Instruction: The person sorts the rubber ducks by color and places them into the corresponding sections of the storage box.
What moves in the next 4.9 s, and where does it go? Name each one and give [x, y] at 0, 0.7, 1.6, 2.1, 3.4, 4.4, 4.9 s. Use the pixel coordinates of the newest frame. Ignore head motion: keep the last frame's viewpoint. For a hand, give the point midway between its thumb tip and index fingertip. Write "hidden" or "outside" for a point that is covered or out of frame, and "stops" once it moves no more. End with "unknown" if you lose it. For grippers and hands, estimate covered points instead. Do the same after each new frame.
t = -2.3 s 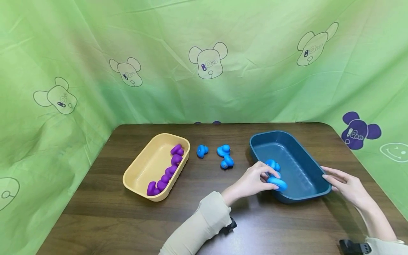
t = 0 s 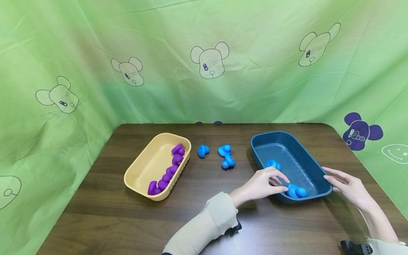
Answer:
left hand: [298, 186] [276, 177] [253, 164] [246, 160] [241, 159] [242, 159] [243, 161]

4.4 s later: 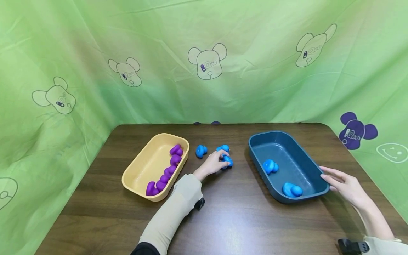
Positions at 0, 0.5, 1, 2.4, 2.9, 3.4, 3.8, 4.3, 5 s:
blue rubber duck: [228, 161] [228, 161] [228, 161] [239, 153] [246, 150] [253, 148] [257, 148] [260, 146] [262, 146]
left hand: [240, 159] [241, 161] [242, 162] [253, 153] [259, 149] [266, 148] [270, 147] [274, 146] [277, 145]

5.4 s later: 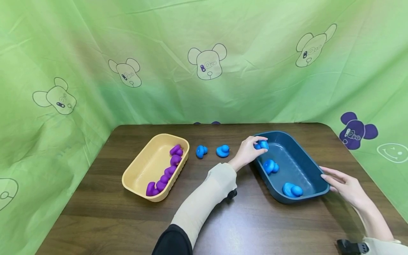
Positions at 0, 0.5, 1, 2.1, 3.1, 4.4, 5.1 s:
blue rubber duck: [262, 145] [257, 147] [259, 155] stops
left hand: [278, 144] [274, 145] [268, 149] [246, 148] [236, 145] stops

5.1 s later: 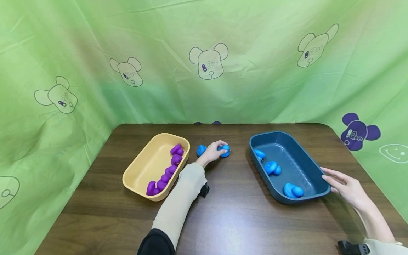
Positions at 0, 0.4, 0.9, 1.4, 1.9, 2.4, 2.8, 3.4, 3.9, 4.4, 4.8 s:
blue rubber duck: [224, 151] [225, 150] [227, 149] [232, 149] [237, 150] [248, 154] [256, 156] [268, 159] [274, 163] [278, 167] [280, 170]
left hand: [239, 147] [239, 147] [240, 146] [245, 146] [252, 147] [262, 150] [270, 153] [281, 156] [288, 161] [292, 166] [294, 169]

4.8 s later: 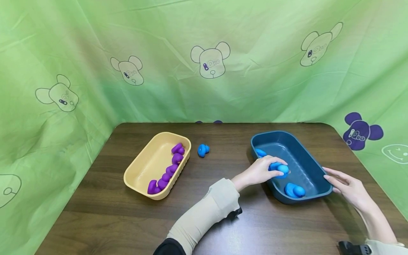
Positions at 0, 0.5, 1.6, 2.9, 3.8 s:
blue rubber duck: [281, 170] [281, 173] [277, 178] stops
left hand: [296, 169] [296, 172] [264, 158] [232, 148] [222, 147]

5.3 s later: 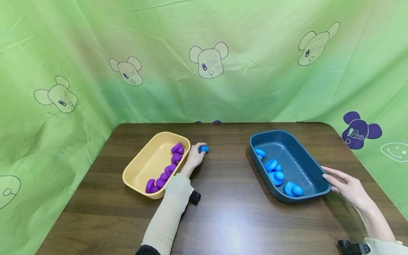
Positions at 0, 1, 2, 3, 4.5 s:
blue rubber duck: [203, 149] [210, 145] [225, 144] [242, 142] [261, 142]
left hand: [216, 147] [222, 144] [237, 142] [254, 141] [275, 142]

